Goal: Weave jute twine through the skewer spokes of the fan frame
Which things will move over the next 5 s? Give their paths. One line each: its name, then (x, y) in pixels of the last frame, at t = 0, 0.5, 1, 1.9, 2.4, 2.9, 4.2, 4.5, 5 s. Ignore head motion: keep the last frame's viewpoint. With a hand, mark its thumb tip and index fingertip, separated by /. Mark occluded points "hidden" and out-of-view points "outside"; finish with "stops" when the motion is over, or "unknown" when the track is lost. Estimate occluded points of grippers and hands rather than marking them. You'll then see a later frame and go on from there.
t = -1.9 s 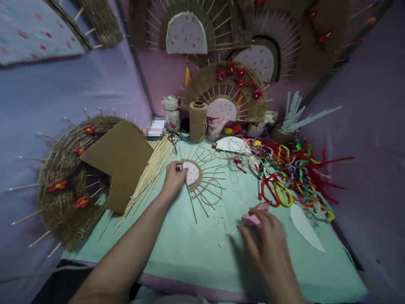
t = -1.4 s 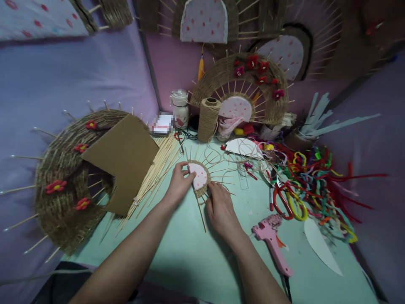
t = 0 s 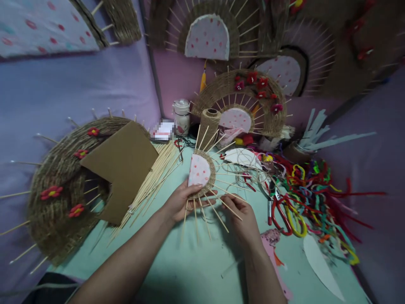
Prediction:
small fan frame with skewer spokes and dotted white center: (202, 173) (203, 175) (208, 180) (216, 188) (207, 178) (208, 183) (202, 176) (204, 181) (211, 186)
pink hot glue gun: (270, 247) (270, 247) (270, 247) (270, 247) (270, 247) (266, 245) (262, 211) (239, 216) (229, 211)
loose strand of jute twine: (221, 194) (224, 196) (226, 197) (227, 199) (217, 206) (221, 192) stops
left hand: (203, 187)/(203, 177) (202, 189)/(205, 178) (205, 191)/(213, 186) (209, 191)/(215, 181) (204, 186)/(215, 186) (204, 187)/(217, 186) (199, 182)/(207, 181) (203, 188)/(215, 186) (206, 193)/(217, 193)
right hand: (224, 197)/(221, 198) (228, 197)/(228, 198) (235, 195)/(233, 195) (239, 194)/(236, 193) (221, 201)/(221, 204) (253, 248)/(255, 240) (259, 219)/(243, 215) (232, 228)/(222, 222) (224, 220)/(216, 215)

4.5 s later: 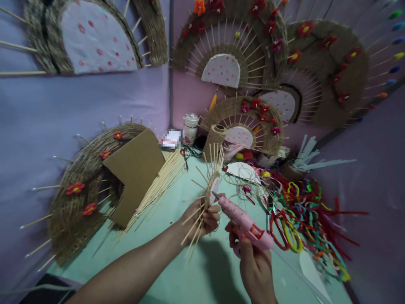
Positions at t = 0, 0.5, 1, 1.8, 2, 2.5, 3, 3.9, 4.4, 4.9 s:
small fan frame with skewer spokes and dotted white center: (213, 189) (217, 195) (216, 195) (210, 194) (209, 194) (208, 195) (207, 195) (210, 195) (209, 191) (209, 186)
pink hot glue gun: (244, 225) (237, 218) (241, 219) (242, 216) (241, 214) (239, 213) (239, 213) (238, 213) (255, 222) (247, 247)
left hand: (211, 196)/(223, 195) (212, 201)/(223, 202) (215, 203)/(211, 209) (206, 195)/(213, 203) (205, 196)/(211, 203) (205, 197)/(210, 204) (204, 197)/(210, 204) (207, 197)/(213, 205) (207, 193)/(214, 201) (205, 187)/(214, 195)
right hand: (240, 234)/(229, 229) (234, 225)/(224, 222) (240, 229)/(229, 233) (257, 226)/(235, 225) (255, 224)/(235, 224) (252, 222)/(234, 224) (251, 221)/(234, 223) (252, 222)/(234, 225) (255, 226)/(251, 214) (261, 260)/(264, 244)

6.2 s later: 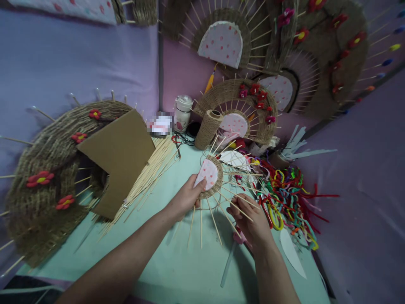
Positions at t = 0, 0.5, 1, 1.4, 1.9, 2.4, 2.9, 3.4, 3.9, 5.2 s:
small fan frame with skewer spokes and dotted white center: (210, 177) (204, 172) (203, 172) (206, 175) (213, 183) (213, 183) (209, 177) stops
loose strand of jute twine: (230, 201) (245, 200) (246, 199) (245, 195) (236, 189) (239, 188) (236, 204) (220, 201) (219, 200) (222, 201)
right hand: (238, 197)/(235, 202) (253, 202)/(255, 197) (253, 202)/(252, 201) (251, 195)/(251, 195) (236, 186)/(237, 189) (243, 187)/(242, 190) (243, 202)/(241, 201) (226, 201)/(223, 198) (227, 203)/(226, 196) (230, 204)/(232, 197)

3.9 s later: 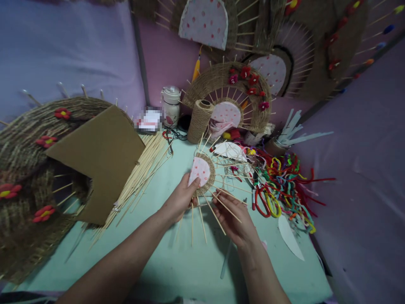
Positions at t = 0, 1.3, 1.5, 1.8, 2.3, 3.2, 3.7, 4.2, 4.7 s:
small fan frame with skewer spokes and dotted white center: (202, 173) (204, 174) (204, 174) (203, 173) (206, 174) (207, 173) (207, 174) (210, 176) (213, 180)
loose strand of jute twine: (214, 194) (218, 195) (217, 195) (218, 194) (224, 189) (222, 196) (223, 195) (225, 186) (224, 194)
left hand: (203, 177)/(201, 178) (204, 178)/(203, 179) (203, 177)/(202, 178) (203, 178)/(202, 178) (206, 178)/(204, 179) (205, 179)/(204, 178) (207, 180)/(205, 180) (208, 181)/(208, 180) (211, 185)/(211, 179)
right hand: (220, 197)/(219, 190) (224, 199)/(225, 191) (224, 199)/(225, 190) (225, 199)/(225, 190) (229, 192)/(230, 187) (225, 198)/(223, 196) (227, 199)/(224, 195) (228, 195)/(230, 182) (223, 199)/(219, 188)

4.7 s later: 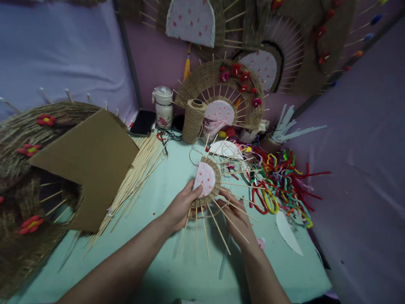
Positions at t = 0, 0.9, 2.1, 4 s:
small fan frame with skewer spokes and dotted white center: (207, 181) (201, 176) (198, 173) (191, 170)
pink hot glue gun: hidden (240, 223) (250, 206) hidden
left hand: (205, 185)/(206, 179) (199, 180)/(199, 177) (196, 178)/(194, 176) (189, 173)/(190, 171)
right hand: (217, 199)/(213, 189) (242, 233)/(243, 219) (250, 217)/(239, 214) unknown

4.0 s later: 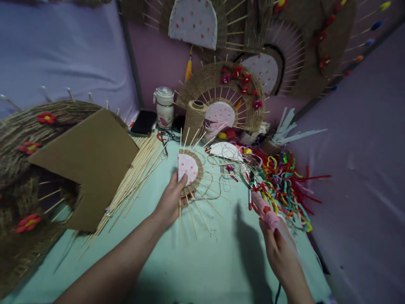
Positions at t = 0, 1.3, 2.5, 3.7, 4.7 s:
small fan frame with skewer spokes and dotted white center: (190, 171) (211, 187) (210, 187) (198, 205) (193, 198)
loose strand of jute twine: (215, 193) (231, 204) (231, 203) (230, 203) (227, 198)
left hand: (189, 174)/(189, 172) (204, 191)/(208, 185) (206, 191)/(208, 187) (203, 198)/(203, 194) (197, 188)/(197, 188)

